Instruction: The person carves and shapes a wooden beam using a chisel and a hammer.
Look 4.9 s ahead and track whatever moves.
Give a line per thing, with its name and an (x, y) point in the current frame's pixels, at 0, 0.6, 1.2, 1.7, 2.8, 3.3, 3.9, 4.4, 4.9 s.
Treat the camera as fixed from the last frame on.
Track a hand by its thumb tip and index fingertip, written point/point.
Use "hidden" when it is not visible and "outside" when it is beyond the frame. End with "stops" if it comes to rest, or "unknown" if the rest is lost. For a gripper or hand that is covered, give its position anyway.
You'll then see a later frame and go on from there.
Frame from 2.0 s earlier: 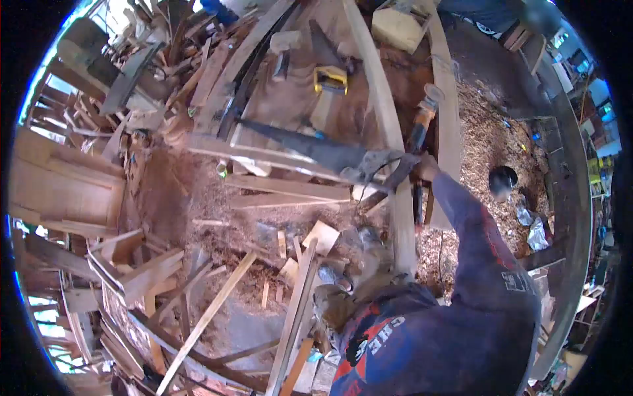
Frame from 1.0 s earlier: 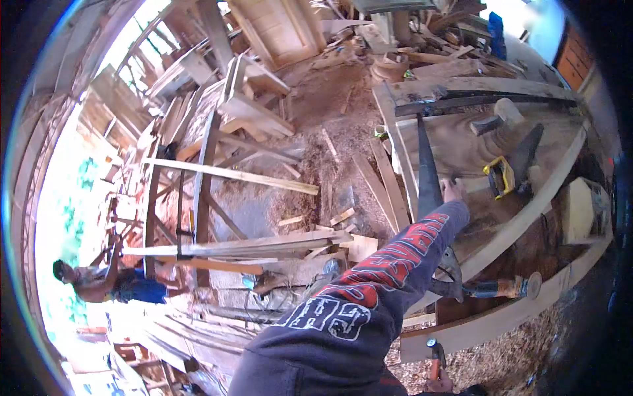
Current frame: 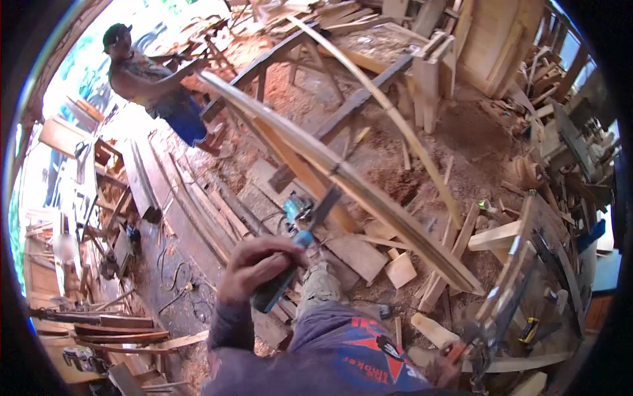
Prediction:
claw hammer with orange and black handle: (455, 352) (314, 212) (308, 123) (307, 125) (306, 129) (300, 116) (297, 99) (295, 95) (293, 93)
chisel with blue and black handle: (300, 243) (156, 259) (72, 225) (210, 68) (255, 64) (256, 83) stops
left hand: (278, 266)/(300, 252) (162, 254)/(159, 251) (62, 232)/(64, 230) (192, 81)/(195, 73) (261, 63)/(262, 59) (253, 82)/(261, 72) (261, 77)/(264, 71) (259, 81)/(264, 66) (257, 80)/(263, 65)
right hand: (443, 354)/(445, 346) (311, 230)/(318, 223) (295, 117)/(303, 120) (303, 120)/(310, 122) (307, 131)/(315, 136) (298, 122)/(308, 129) (302, 118)/(312, 122) (303, 116)/(313, 117) (304, 112)/(314, 111)

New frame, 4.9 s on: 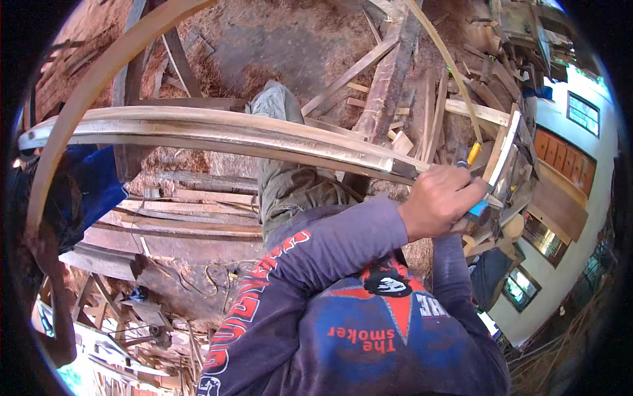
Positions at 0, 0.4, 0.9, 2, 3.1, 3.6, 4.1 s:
claw hammer with orange and black handle: (462, 167) (540, 238) (485, 252) (483, 258) (493, 260) (492, 261) (518, 261)
left hand: (463, 213)/(482, 186) (462, 216)/(480, 192) (459, 217)/(478, 197) (452, 179)/(455, 171) (469, 211)/(484, 195) (467, 212)/(483, 196) (470, 207)/(483, 193)
right hand: (461, 178)/(469, 172) (514, 225)/(523, 213) (478, 253)/(487, 244) (473, 250)/(477, 249) (481, 249)/(484, 250) (481, 249)/(482, 251) (508, 246)/(510, 248)

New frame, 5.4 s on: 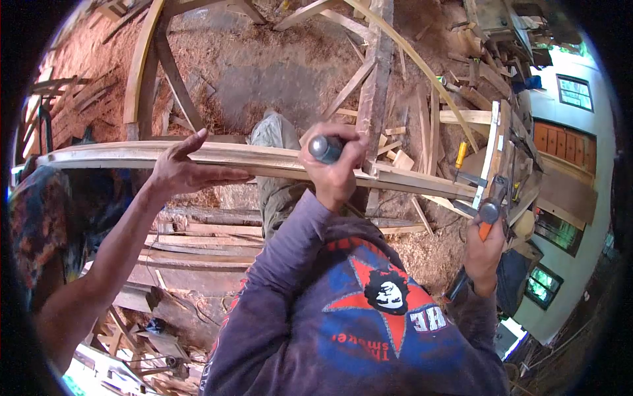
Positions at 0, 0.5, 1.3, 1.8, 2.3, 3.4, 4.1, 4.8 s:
claw hammer with orange and black handle: (485, 230) (480, 141) (310, 154) (276, 147) (321, 144) (534, 218) (503, 230) (423, 109)
chisel with blue and black handle: (326, 150) (332, 165) (344, 169) (339, 167) (337, 169) (427, 186) (337, 159) (333, 145)
left hand: (357, 139)/(346, 135) (346, 156)/(342, 149) (346, 159)/(343, 154) (334, 158)/(329, 148) (327, 162)/(324, 154) (446, 200)/(455, 184) (343, 159)/(336, 149) (325, 143)/(310, 128)
right hand: (475, 219)/(478, 212) (475, 157)/(472, 107) (352, 165)/(321, 160) (325, 158)/(315, 154) (353, 165)/(313, 149) (512, 213)/(537, 189) (491, 226)/(519, 197) (435, 134)/(413, 75)

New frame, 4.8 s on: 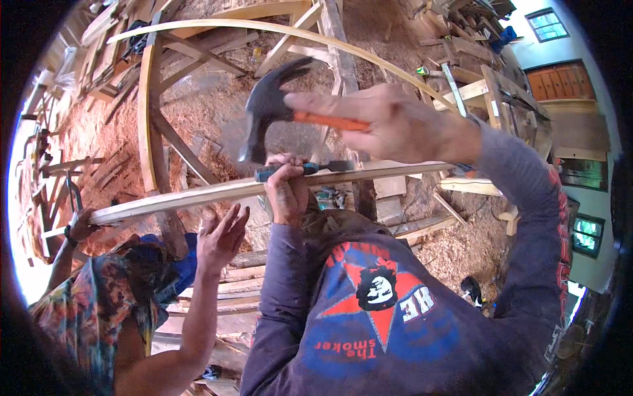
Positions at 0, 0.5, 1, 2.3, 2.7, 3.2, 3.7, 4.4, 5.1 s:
claw hammer with orange and black handle: (326, 120) (310, 147) (310, 178) (423, 170) stops
chisel with blue and black handle: (305, 169) (319, 183) (326, 189) (339, 170) (345, 170) (334, 174) (336, 174) (337, 169) (335, 161)
left hand: (297, 170)/(282, 162) (314, 186)/(299, 175) (320, 195)/(310, 190) (360, 183)/(346, 173) (362, 180)/(355, 174) (358, 184)/(356, 176) (360, 185)/(354, 178) (354, 180)/(348, 171) (355, 165)/(352, 155)
right hand: (352, 132)/(301, 101) (337, 155)/(289, 142) (328, 180)/(283, 171) (414, 178)/(420, 168) (414, 175)/(421, 168) stops

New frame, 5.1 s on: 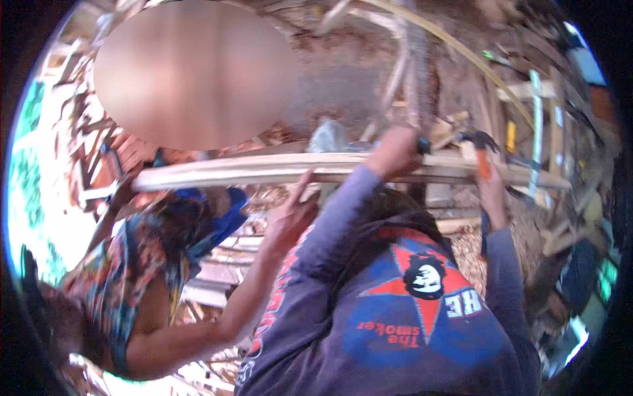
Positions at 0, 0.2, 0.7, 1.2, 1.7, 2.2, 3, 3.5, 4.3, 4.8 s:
claw hammer with orange and black handle: (484, 166) (484, 167) (485, 164) (376, 183) (354, 190) (301, 187) (456, 138) (486, 175) (508, 179) (532, 263)
chisel with blue and black handle: (398, 147) (376, 138) (366, 172) (388, 182) (381, 192) (378, 192) (382, 167) (377, 148) (461, 199) (455, 190)
left hand: (417, 155)/(417, 142) (360, 115)/(355, 107) (345, 159)/(340, 155) (373, 173)/(371, 172) (370, 163)/(353, 150) (354, 161)/(345, 148) (357, 142)/(358, 144) (351, 123)/(352, 125) (500, 213)/(487, 198) (498, 195)/(480, 187)
right hand: (474, 170)/(479, 163) (474, 173)/(483, 169) (472, 171)/(483, 158) (429, 205)/(384, 191) (383, 199)/(343, 192) (362, 201)/(326, 196) (450, 164)/(438, 122) (479, 181)/(489, 161) (500, 189)/(517, 165) (535, 238)/(562, 211)

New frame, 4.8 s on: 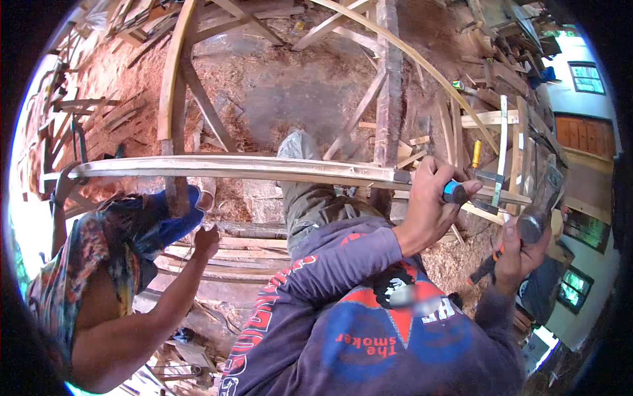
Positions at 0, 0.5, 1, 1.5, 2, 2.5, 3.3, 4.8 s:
claw hammer with orange and black handle: (512, 246) (483, 211) (488, 205) (462, 198) (460, 210) (452, 211) (446, 185) (443, 178)
chisel with blue and black handle: (435, 185) (428, 181) (434, 187) (355, 160) (389, 156) (364, 141) (332, 148) (190, 143)
long curved wooden beam: (312, 171) (312, 171) (312, 171) (312, 171) (312, 171) (312, 171) (331, 170) (305, 194)
left hand: (475, 189)/(458, 182) (459, 180)/(448, 175) (455, 190)/(453, 179) (388, 158)/(394, 147) (394, 176)/(395, 167) (373, 153)/(372, 149) (349, 164)/(345, 155) (209, 160)/(210, 152)
right hand: (513, 222)/(535, 198) (476, 225)/(484, 190) (480, 213)/(490, 184) (454, 200)/(460, 187) (452, 214)/(457, 204) (442, 213)/(446, 206) (436, 188)/(445, 186) (428, 182)/(442, 178)

